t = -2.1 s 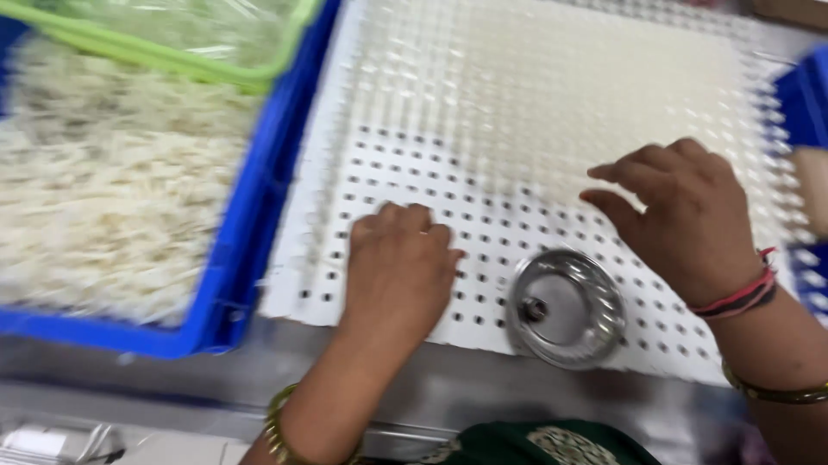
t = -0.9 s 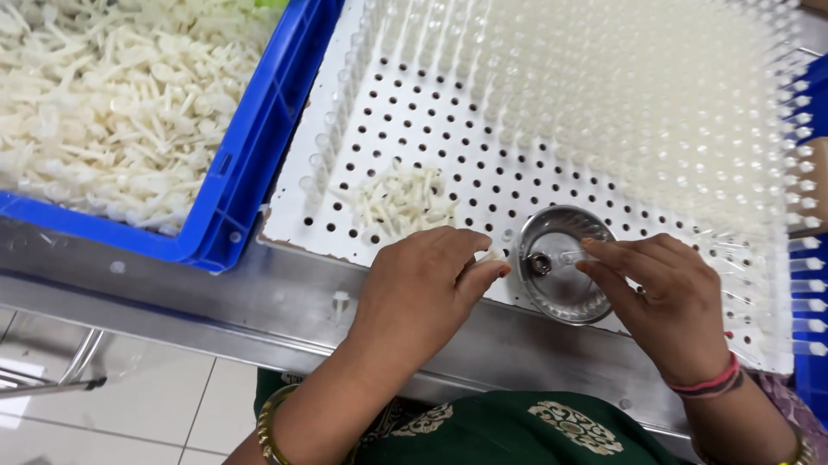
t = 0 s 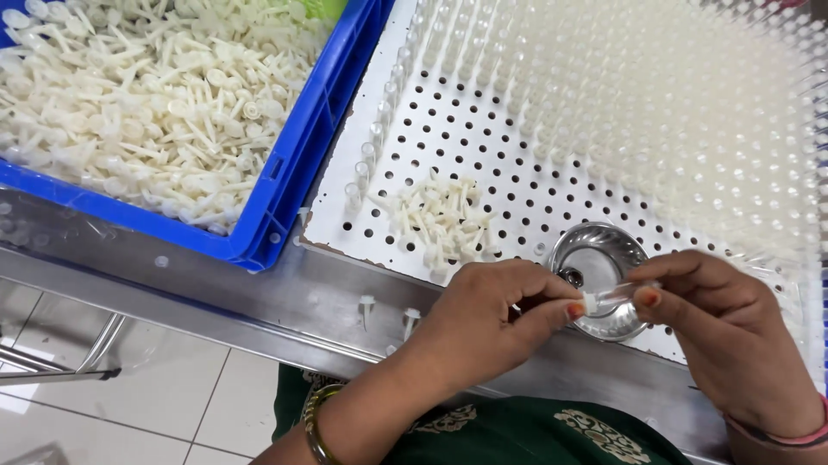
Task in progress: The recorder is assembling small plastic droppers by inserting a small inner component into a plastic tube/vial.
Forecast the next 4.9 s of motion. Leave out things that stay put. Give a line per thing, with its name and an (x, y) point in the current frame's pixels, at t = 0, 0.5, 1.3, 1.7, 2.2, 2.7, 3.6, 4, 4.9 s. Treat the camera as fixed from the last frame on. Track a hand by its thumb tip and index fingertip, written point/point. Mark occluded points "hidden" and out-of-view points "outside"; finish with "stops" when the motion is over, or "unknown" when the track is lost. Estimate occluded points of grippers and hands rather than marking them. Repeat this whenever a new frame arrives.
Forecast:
clear plastic tube: (621, 294) (592, 250) hidden hidden hidden hidden hidden hidden hidden
white plastic nozzle insert: (586, 304) (571, 255) hidden hidden hidden hidden hidden hidden hidden
clear plastic tube: hidden hidden hidden hidden (746, 333) (629, 279) (637, 272) (634, 293) (571, 140)
white plastic nozzle insert: hidden hidden hidden hidden hidden hidden (560, 285) (602, 299) (575, 121)
left hand: (575, 312)/(574, 305) (552, 267)/(558, 249) (498, 231)/(496, 224) (531, 240)/(532, 230) (514, 307)/(518, 305) (538, 304)/(531, 295) (550, 294)/(553, 282) (590, 309)/(593, 303) (492, 193)/(504, 163)
right hand: (655, 293)/(639, 278) (620, 242)/(600, 233) (729, 227)/(732, 211) (772, 373)/(767, 335) (751, 342)/(752, 320) (643, 293)/(644, 267) (647, 285)/(649, 267) (670, 290)/(638, 272) (562, 131)/(579, 121)

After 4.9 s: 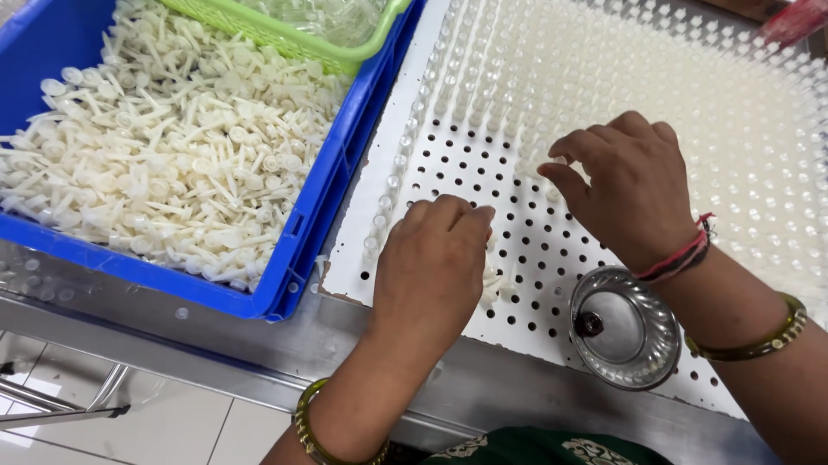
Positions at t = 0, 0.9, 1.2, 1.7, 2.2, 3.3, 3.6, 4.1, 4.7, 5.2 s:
clear plastic tube: hidden hidden (790, 378) (738, 357) (635, 319) (636, 310) (628, 329) hidden hidden hidden
left hand: (478, 239)/(488, 210) (543, 307)/(528, 303) (548, 339)/(521, 338) (534, 236)/(533, 223) (534, 191)/(558, 163) (563, 342)/(576, 340) (578, 350)/(584, 333) (495, 234)/(486, 186) (474, 249)/(471, 250) (544, 247)/(540, 225)
right hand: (544, 173)/(560, 163) (798, 386)/(794, 372) (790, 393)/(782, 375) (743, 379)/(757, 356) (663, 333)/(660, 308) (660, 322)/(647, 303) (668, 327)/(646, 311) (578, 150)/(590, 130) (692, 216)/(698, 203) (755, 316)/(757, 297)

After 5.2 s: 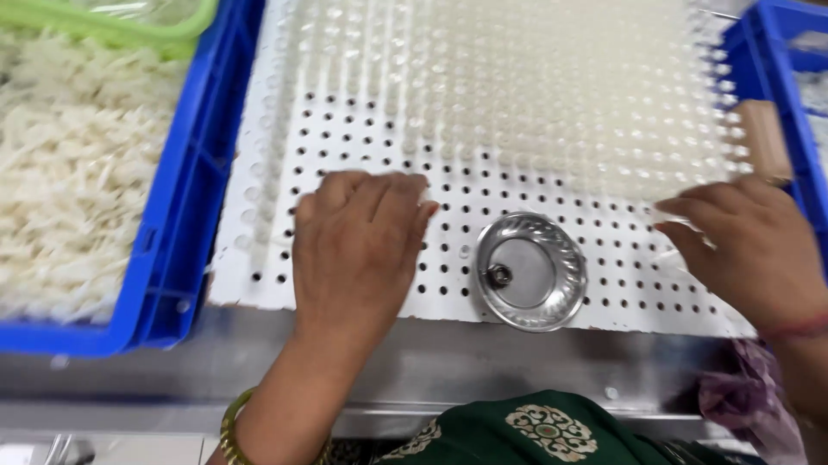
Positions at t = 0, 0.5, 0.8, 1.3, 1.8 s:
clear plastic tube: hidden (530, 254) (524, 270) (537, 279) (465, 185)
white plastic nozzle insert: hidden (442, 282) (440, 281) (489, 303) hidden
left hand: (428, 209)/(418, 187) (451, 292)/(425, 277) (437, 293)/(427, 276) (479, 316)/(482, 305) (419, 249)/(408, 225)
right hand: (657, 235)/(657, 215) (538, 267)/(538, 244) (521, 282)/(526, 261) (564, 267)/(546, 255) (482, 182)/(478, 173)

